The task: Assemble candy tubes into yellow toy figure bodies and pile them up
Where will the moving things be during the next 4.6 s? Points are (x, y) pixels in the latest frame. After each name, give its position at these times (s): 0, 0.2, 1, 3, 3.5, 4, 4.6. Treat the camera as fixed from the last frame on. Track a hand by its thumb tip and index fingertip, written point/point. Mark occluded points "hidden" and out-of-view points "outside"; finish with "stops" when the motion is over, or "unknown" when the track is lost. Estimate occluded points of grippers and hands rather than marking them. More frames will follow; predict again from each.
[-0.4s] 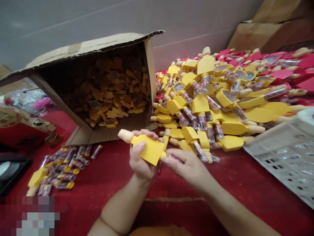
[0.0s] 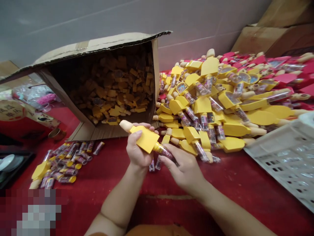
yellow toy figure body: hidden hidden hidden hidden hidden (157, 147) (166, 190)
right hand: (163, 155)/(161, 150) (166, 149)/(163, 159) (161, 156)/(160, 155) unknown

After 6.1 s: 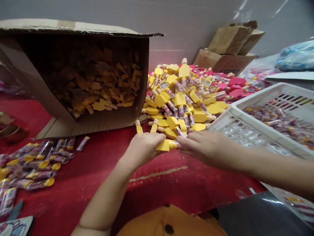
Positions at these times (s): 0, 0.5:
left hand: (164, 147)/(162, 145) (160, 143)/(158, 141)
right hand: (179, 152)/(177, 147) (173, 148)/(172, 142)

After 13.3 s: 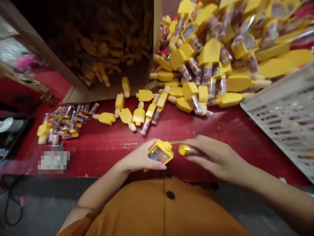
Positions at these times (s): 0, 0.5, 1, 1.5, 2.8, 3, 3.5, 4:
yellow toy figure body: (160, 153) (167, 167) (168, 187) (166, 180) (166, 191) (165, 192) (166, 186) (167, 198)
clear candy tube with yellow cap: (191, 151) (188, 166) (189, 188) (186, 181) (183, 197) (183, 193) (182, 189) (185, 200)
left hand: (167, 168)/(164, 147) (175, 182)/(172, 171) (171, 197)/(167, 187) (172, 192)/(164, 179) (172, 201)/(166, 189) (171, 202)/(164, 188) (173, 201)/(169, 190) (171, 208)/(164, 194)
right hand: (201, 160)/(191, 150) (185, 174)/(182, 163) (179, 196)/(185, 197) (179, 188)/(181, 184) (178, 200)/(179, 194) (176, 201)/(180, 201) (183, 196)/(183, 183) (181, 209)/(179, 200)

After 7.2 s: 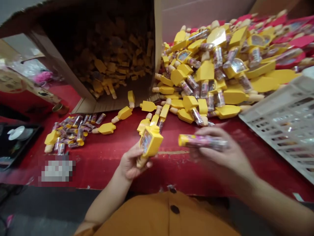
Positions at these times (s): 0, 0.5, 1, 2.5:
yellow toy figure body: (150, 142) (163, 174) (169, 192) (171, 186)
clear candy tube with yellow cap: (202, 142) (188, 165) (191, 193) (189, 189)
left hand: (143, 150)/(149, 142) (167, 182)/(166, 168) (181, 209)/(173, 196) (172, 189)/(171, 180)
right hand: (197, 146)/(191, 136) (189, 171)/(182, 159) (187, 198)/(184, 194) (188, 195)/(190, 188)

